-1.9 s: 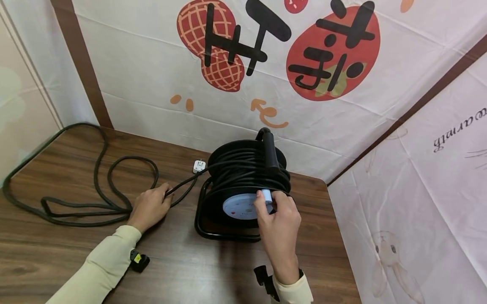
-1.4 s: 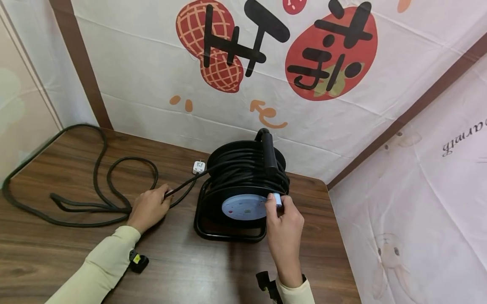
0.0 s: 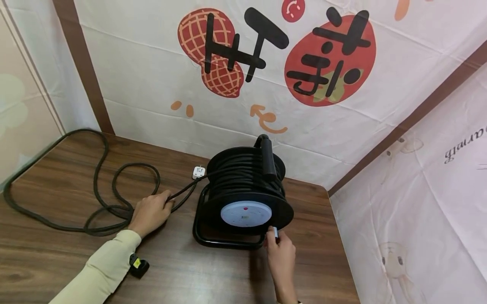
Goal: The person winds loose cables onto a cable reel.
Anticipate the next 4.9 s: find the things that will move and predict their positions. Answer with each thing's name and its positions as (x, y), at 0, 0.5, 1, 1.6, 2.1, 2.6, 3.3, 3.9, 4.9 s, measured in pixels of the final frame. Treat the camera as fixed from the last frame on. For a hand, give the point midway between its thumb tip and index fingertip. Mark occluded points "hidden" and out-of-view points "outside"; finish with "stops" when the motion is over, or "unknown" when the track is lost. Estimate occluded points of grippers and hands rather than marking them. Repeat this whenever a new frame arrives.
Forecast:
left hand: (163, 201) (161, 204) (167, 202) (166, 203) (167, 201) (167, 202) (158, 201) (151, 191) (152, 185)
right hand: (259, 232) (237, 239) (231, 240) (207, 237) (198, 232) (189, 226) (194, 215) (204, 211) (224, 204)

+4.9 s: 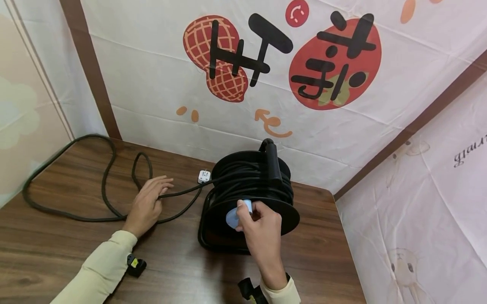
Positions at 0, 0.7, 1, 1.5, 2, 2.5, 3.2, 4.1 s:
left hand: (157, 190) (162, 196) (161, 195) (162, 197) (166, 198) (166, 197) (169, 194) (172, 186)
right hand: (229, 209) (249, 208) (257, 210) (270, 214) (277, 222) (277, 225) (274, 232) (260, 241)

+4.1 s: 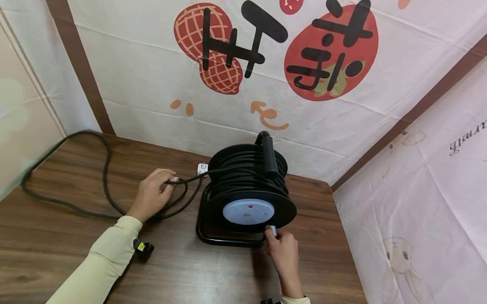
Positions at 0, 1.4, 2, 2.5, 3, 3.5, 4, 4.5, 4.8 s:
black power cable with white plug: (111, 200) (99, 226) (100, 226) (101, 224) (100, 222) (96, 218) (101, 225) (113, 227) (116, 227)
left hand: (168, 181) (176, 194) (182, 200) (187, 200) (186, 201) (181, 200) (173, 204) (167, 205) (161, 205)
right hand: (257, 234) (234, 237) (229, 237) (221, 236) (214, 235) (197, 229) (193, 218) (200, 210) (207, 208)

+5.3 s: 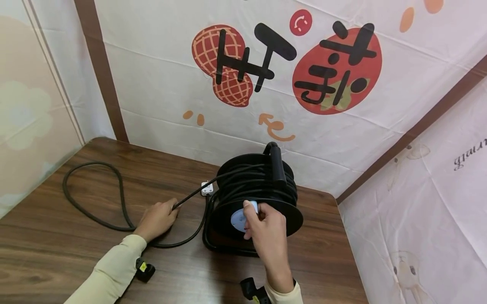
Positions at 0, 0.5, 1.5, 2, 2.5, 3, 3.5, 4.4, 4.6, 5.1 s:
black power cable with white plug: (130, 227) (132, 226) (132, 221) (132, 218) (135, 218) (142, 217) (147, 217) (179, 205) (180, 205) (183, 206)
left hand: (168, 211) (168, 210) (169, 212) (169, 211) (173, 210) (175, 209) (174, 209) (172, 209) (173, 209) (179, 207)
right hand: (236, 209) (246, 209) (267, 212) (271, 214) (278, 217) (282, 224) (281, 228) (251, 244) (246, 246) (241, 245)

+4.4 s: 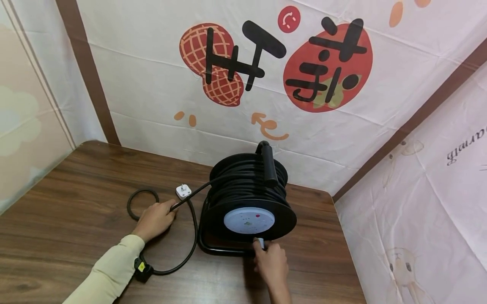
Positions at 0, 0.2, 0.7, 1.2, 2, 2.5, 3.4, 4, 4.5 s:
black power cable with white plug: (172, 208) (173, 208) (176, 208) (178, 208) (177, 206) (176, 206) (173, 216) (173, 219) (175, 221)
left hand: (165, 212) (165, 212) (172, 209) (175, 207) (173, 206) (172, 204) (168, 199) (170, 203) (174, 206)
right hand: (245, 245) (240, 247) (235, 246) (230, 246) (219, 245) (214, 244) (199, 237) (197, 229) (201, 221)

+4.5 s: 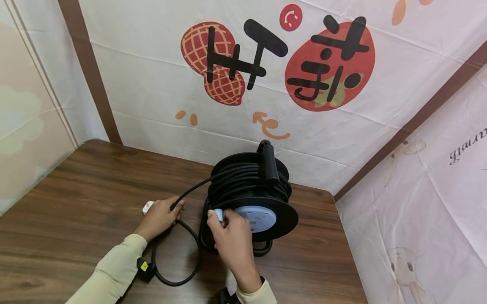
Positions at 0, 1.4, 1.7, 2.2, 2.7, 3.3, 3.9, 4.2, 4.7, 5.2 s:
black power cable with white plug: (177, 220) (163, 208) (161, 207) (163, 205) (169, 203) (179, 200) (183, 196) (186, 196) (189, 199) (193, 196)
left hand: (176, 205) (162, 207) (161, 207) (161, 206) (165, 207) (173, 204) (173, 197) (176, 199) (182, 203) (187, 203)
right hand: (203, 220) (241, 208) (246, 209) (259, 212) (271, 217) (273, 231) (253, 245) (243, 245) (224, 246) (212, 243)

